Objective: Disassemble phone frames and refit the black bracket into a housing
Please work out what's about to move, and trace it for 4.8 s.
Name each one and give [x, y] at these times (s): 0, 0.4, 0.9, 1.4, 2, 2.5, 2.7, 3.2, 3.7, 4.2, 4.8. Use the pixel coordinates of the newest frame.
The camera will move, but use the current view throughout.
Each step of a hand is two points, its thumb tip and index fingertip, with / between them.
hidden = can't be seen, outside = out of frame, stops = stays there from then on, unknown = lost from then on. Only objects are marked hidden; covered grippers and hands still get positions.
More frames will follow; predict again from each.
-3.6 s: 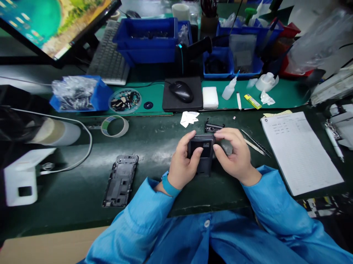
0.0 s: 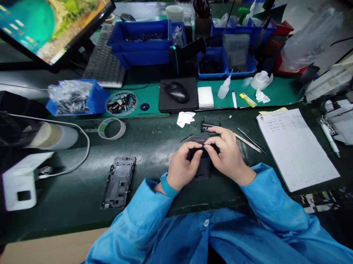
right hand: [207, 144]/[205, 145] [208, 142]/[205, 144] [208, 142]/[204, 146] [207, 143]/[205, 145] [207, 143]/[204, 145] [208, 144]/[205, 147] [208, 144]/[206, 147] [208, 145]/[204, 146] [208, 145]/[204, 146] [209, 145]/[204, 147] [209, 142]/[206, 131]

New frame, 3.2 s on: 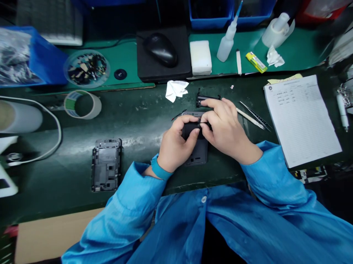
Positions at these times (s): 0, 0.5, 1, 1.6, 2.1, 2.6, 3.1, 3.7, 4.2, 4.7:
dark gray phone housing: [195, 138] [194, 138] [194, 139] [195, 138] [192, 140] [190, 139] [192, 142] [196, 137] [185, 141] [188, 143]
left hand: [195, 129]/[196, 120] [194, 129]/[196, 120] [195, 130]/[196, 121] [194, 127]/[194, 118] [193, 122]/[191, 122] [180, 115]/[188, 119] [189, 118]/[193, 119] [186, 120]/[189, 114] [182, 113]/[186, 118] [190, 122]/[195, 126]
right hand: [205, 122]/[200, 124] [205, 121]/[200, 124] [205, 122]/[199, 125] [205, 118]/[201, 105] [198, 123]/[202, 124] [193, 126]/[195, 118] [195, 123]/[200, 121] [198, 119]/[201, 116] [201, 118]/[193, 109] [203, 110]/[204, 124]

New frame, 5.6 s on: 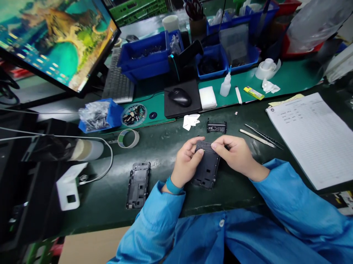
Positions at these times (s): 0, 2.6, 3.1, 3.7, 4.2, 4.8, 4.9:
dark gray phone housing: [206, 165] [215, 173] stops
dark gray phone frame: [138, 186] [138, 186] [140, 186] [186, 187] [191, 189] [184, 190] [184, 190]
metal tweezers: [264, 136] [264, 136] [264, 136] [263, 135] [282, 131] [261, 224] [239, 248]
left hand: [206, 149]/[204, 139] outside [146, 200]/[135, 187] [194, 202]/[184, 186] [200, 206]/[187, 187] [205, 228]/[202, 205] [210, 249]/[210, 221]
right hand: [210, 143]/[214, 152] outside [246, 186]/[241, 178] [264, 141]/[263, 138] [279, 138]/[285, 139] [235, 219]/[235, 211] [219, 249]/[217, 243]

